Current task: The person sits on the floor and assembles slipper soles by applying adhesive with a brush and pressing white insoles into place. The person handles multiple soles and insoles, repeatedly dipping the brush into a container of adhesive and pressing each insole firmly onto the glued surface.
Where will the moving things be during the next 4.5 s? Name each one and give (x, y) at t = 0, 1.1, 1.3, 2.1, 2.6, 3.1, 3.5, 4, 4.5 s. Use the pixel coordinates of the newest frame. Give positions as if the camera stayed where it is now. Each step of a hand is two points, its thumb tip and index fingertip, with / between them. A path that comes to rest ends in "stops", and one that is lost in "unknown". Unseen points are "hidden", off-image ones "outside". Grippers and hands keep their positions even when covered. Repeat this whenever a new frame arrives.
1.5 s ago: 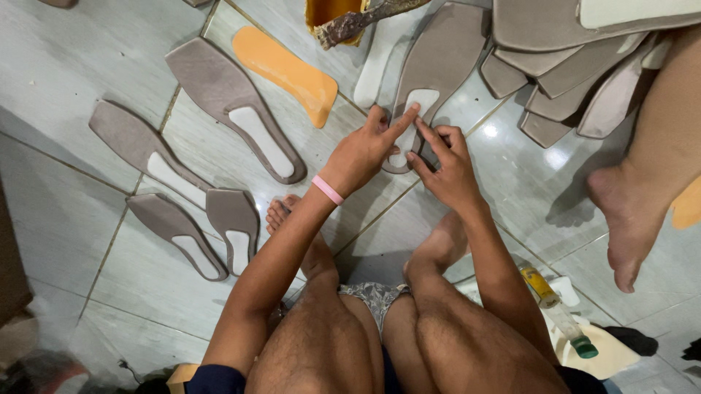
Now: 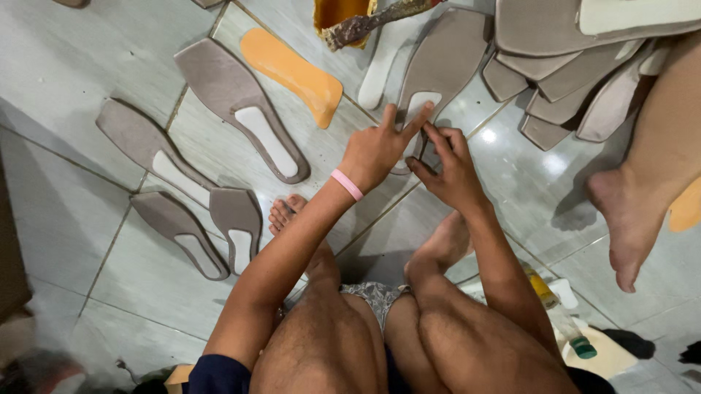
large grey sole with white insert: (434, 85) (434, 85) (417, 88) (426, 115) (432, 120) (434, 122) (438, 116) (428, 104) (427, 113)
left hand: (396, 145)/(429, 105) (399, 154)/(404, 101) (405, 163)/(384, 121) (418, 138)/(413, 128) (426, 135)/(429, 127) (431, 145)/(427, 134) (423, 167)/(420, 145) (417, 153)/(415, 132) (415, 162)/(415, 137)
right hand: (410, 165)/(424, 124) (415, 161)/(450, 112) (423, 163)/(454, 121) (404, 196)/(409, 174) (406, 201)/(411, 181) (405, 200)/(408, 181) (417, 192)/(413, 186) (446, 181)/(435, 167) (453, 175)/(451, 164)

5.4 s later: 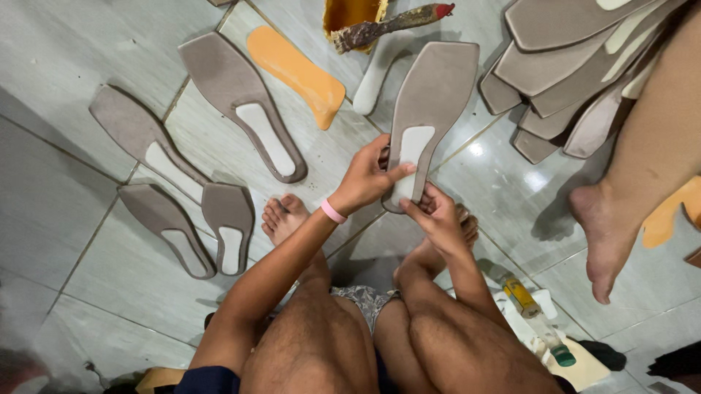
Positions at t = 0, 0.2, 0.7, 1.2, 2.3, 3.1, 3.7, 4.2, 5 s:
large grey sole with white insert: (427, 123) (422, 127) (423, 137) (437, 121) (438, 107) (426, 131) (414, 141) stops
small grey sole with white insert: (228, 227) (228, 227) (228, 227) (228, 227) (357, 137) (361, 137) (362, 167) stops
loose white insole strip: (376, 73) (376, 73) (376, 73) (376, 73) (376, 73) (391, 81) (402, 87) (450, 190) (485, 253)
left hand: (413, 168)/(410, 146) (412, 154)/(409, 137) (414, 157)/(409, 143) (291, 153)/(268, 144) (369, 185)/(330, 150) (372, 120)/(357, 87) (389, 94)/(396, 70) (443, 207)/(443, 184) (419, 246)/(434, 221)
right hand: (406, 201)/(407, 182) (402, 205)/(403, 186) (408, 197)/(409, 181) (431, 174)/(442, 156) (430, 165)/(454, 137) (419, 187)/(440, 158) (421, 190)/(438, 165) (468, 201)/(465, 186) (505, 251)/(497, 241)

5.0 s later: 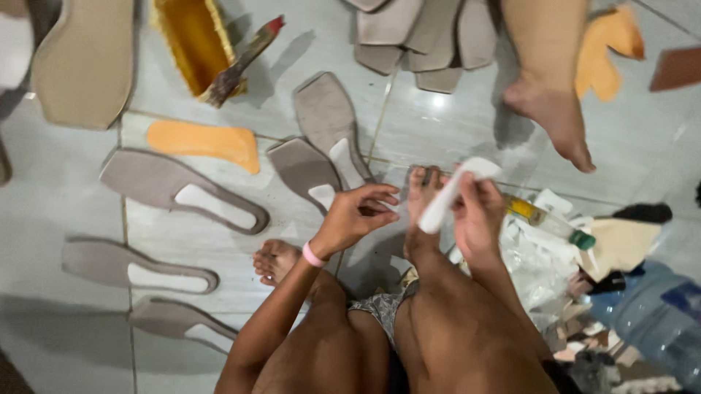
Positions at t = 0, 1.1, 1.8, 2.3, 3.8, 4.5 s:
glue brush with red-tipped handle: (243, 60) (243, 60) (243, 60) (243, 60) (251, 68) outside
yellow glue container: (197, 44) (197, 44) (197, 44) (197, 44) (185, 43) (195, 60)
left hand: (394, 218)/(395, 190) (412, 369)/(429, 314) (403, 334)/(423, 280) (390, 337)/(404, 312) (241, 73)/(122, 64) (282, 142)/(249, 130)
right hand: (470, 179)/(460, 175) (486, 225)/(483, 207) (451, 201)/(438, 171) (380, 133)/(369, 116) (265, 32)/(259, 28) outside

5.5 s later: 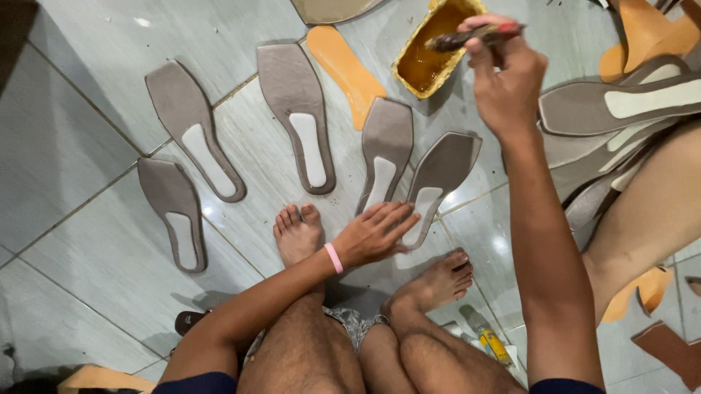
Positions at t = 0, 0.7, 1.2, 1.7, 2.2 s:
large grey sole with white insert: (435, 186) (461, 133) (470, 126) stops
glue brush with red-tipped handle: (475, 37) (515, 50) (577, 150) (530, 172) (526, 166)
left hand: (405, 251)/(416, 212) (415, 200)/(431, 173) (408, 208)/(424, 186) (422, 202)/(434, 175) (443, 187)/(468, 138)
right hand: (463, 33)/(463, 20) (509, 48)/(520, 34) (566, 149)/(584, 137) (526, 167)/(537, 161) (518, 157)/(530, 152)

